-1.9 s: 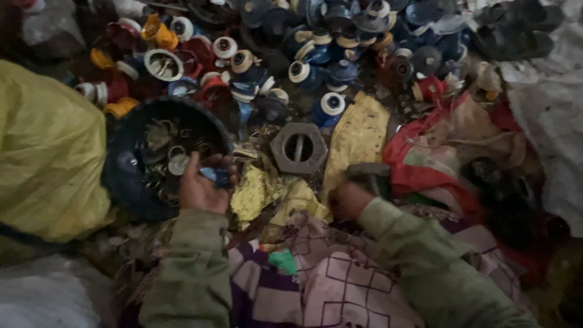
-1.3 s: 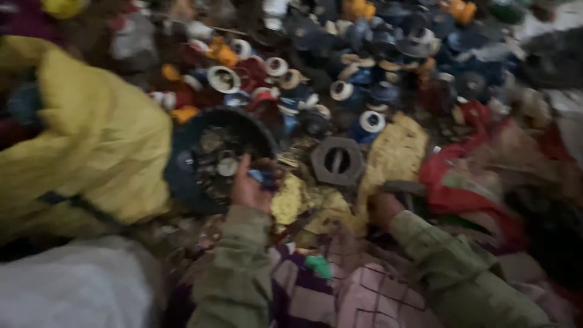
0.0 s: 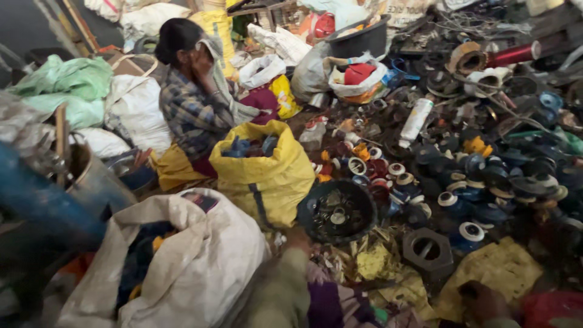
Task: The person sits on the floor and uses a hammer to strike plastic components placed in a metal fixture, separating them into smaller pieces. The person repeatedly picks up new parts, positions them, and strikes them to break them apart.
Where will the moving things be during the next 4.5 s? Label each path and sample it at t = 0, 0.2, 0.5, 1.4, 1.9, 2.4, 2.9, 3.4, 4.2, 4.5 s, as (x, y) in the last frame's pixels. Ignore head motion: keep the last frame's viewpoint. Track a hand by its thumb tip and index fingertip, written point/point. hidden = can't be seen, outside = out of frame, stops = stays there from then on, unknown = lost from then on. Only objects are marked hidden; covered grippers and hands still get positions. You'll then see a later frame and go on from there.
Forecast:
small white plastic piece: hidden hidden hidden (427, 303) (429, 275) (427, 281) (432, 281) stops
left hand: (334, 242)/(329, 238) (333, 246)/(328, 241) (340, 253)/(335, 245) (423, 309)/(420, 301) (421, 274)/(419, 277) (420, 276)/(419, 281) (423, 279)/(424, 282) (423, 282)/(424, 285) (423, 284)/(423, 286) (422, 283)/(422, 280)
right hand: (449, 281)/(451, 275) (455, 280)/(456, 276) (458, 292)/(458, 281) (439, 320)/(421, 283) (442, 296)/(435, 285) (438, 286)/(434, 280) (439, 288)/(434, 283) (440, 287)/(433, 284) (438, 288)/(433, 288) (440, 288)/(436, 290)

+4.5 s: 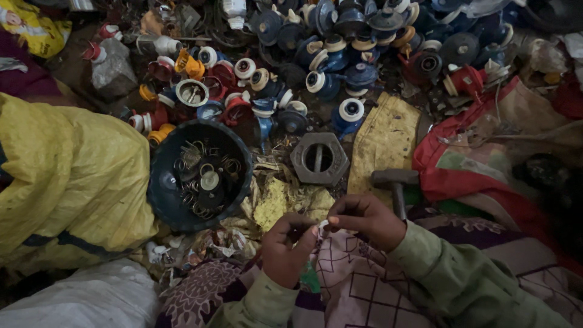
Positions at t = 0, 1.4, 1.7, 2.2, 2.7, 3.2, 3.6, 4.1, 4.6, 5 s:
left hand: (313, 231)/(312, 224) (322, 238)/(317, 233) (320, 238)/(315, 238) (187, 213)/(230, 202) (135, 214)/(174, 186) (249, 179)/(270, 176) (269, 188)/(300, 197) (281, 194)/(305, 204) (288, 194)/(309, 203) (289, 197)/(309, 206)
right hand: (334, 220)/(331, 221) (337, 227)/(335, 226) (341, 216)/(337, 224) (346, 193)/(335, 202) (547, 132)/(519, 108) (395, 140)/(411, 133) (401, 128)/(413, 106) (392, 113)/(385, 92) (400, 81)/(401, 72) (382, 83)/(383, 74)

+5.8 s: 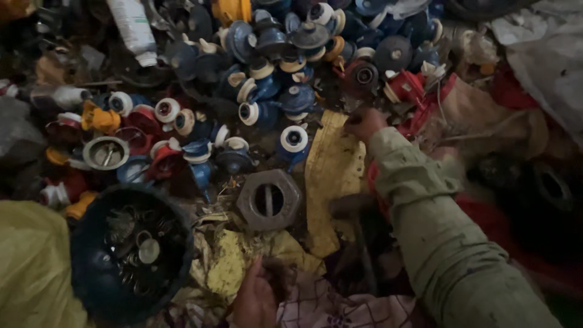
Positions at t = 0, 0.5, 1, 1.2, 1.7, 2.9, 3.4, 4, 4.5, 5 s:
small dark blue plastic fragment: hidden hidden hidden hidden (275, 291) (283, 284) (285, 284) (280, 283) (281, 289) (283, 293)
left hand: (256, 257)/(277, 263) (275, 284)/(273, 274) outside/(280, 320) outside/(282, 316) (278, 304)/(273, 291) (279, 301)/(281, 293) (267, 296)/(271, 281) (263, 296)/(268, 282) (268, 299)/(272, 289) (278, 305)/(275, 294)
right hand: (347, 127)/(351, 122) (346, 171)/(308, 192) (329, 266)/(280, 274) (329, 264)/(276, 270) (325, 260)/(273, 258) (295, 287)/(292, 273) (299, 278)/(294, 266) (295, 285)/(290, 271) (295, 290)/(287, 276) (291, 291)/(288, 272)

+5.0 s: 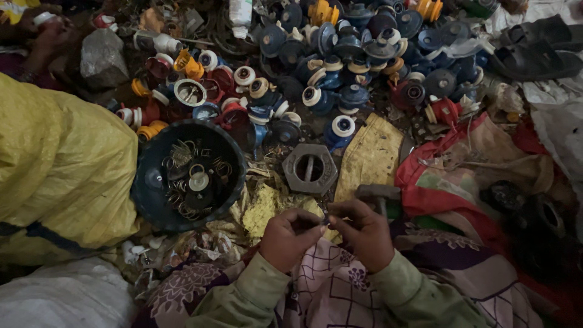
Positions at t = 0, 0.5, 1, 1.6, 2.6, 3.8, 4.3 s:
left hand: (321, 229)/(318, 221) (316, 223)/(316, 216) (317, 224)/(317, 217) (310, 219)/(312, 212) (242, 193)/(242, 186) (268, 155)/(259, 154) (429, 124)/(428, 113)
right hand: (333, 221)/(332, 208) (331, 224)/(326, 213) (329, 222)/(326, 210) (334, 222)/(332, 213) (328, 229)/(322, 207) (379, 171)/(372, 172) (373, 180)/(372, 175)

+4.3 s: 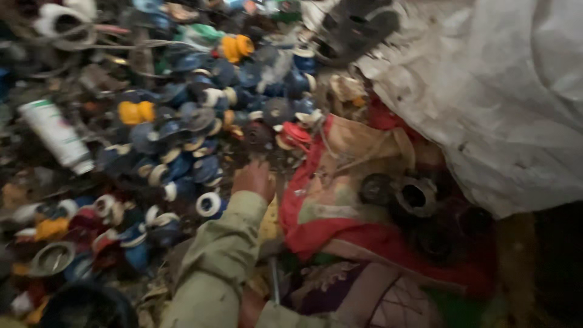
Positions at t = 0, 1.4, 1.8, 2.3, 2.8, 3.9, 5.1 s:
red plastic lid with cream neck: (293, 137) (219, 228) outside outside outside outside outside
left hand: (274, 179)/(268, 169) (195, 275)/(208, 255) outside outside outside outside outside
right hand: (227, 286)/(234, 273) (218, 297)/(212, 300) outside outside outside outside outside

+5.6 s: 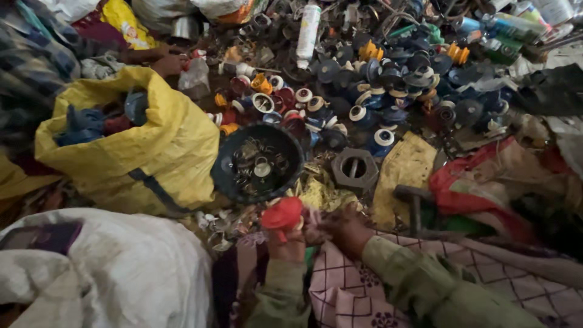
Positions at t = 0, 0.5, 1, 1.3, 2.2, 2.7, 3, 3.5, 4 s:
steel hammer: (414, 204) (414, 204) (414, 204) (406, 196) (401, 168) (353, 171) (378, 158) (363, 164) (355, 174)
red plastic lid with cream neck: (282, 216) (302, 226) (313, 173) (331, 172) (336, 179) (332, 172) (338, 176) (336, 178) (333, 185)
left hand: (278, 226)/(275, 210) (273, 215)/(300, 206) (321, 184)/(301, 169) (343, 183)/(315, 157) (343, 189)/(321, 176) (346, 188)/(330, 181) (343, 188)/(328, 175) (342, 190)/(327, 179) (343, 196)/(331, 194)
right hand: (332, 242)/(317, 226) (326, 262)/(322, 244) (405, 192)/(408, 190) (413, 187)/(421, 183) (400, 195)/(402, 194) (358, 190)/(364, 194) (382, 185)/(382, 191) (370, 188)/(374, 198) (358, 195)/(363, 201)

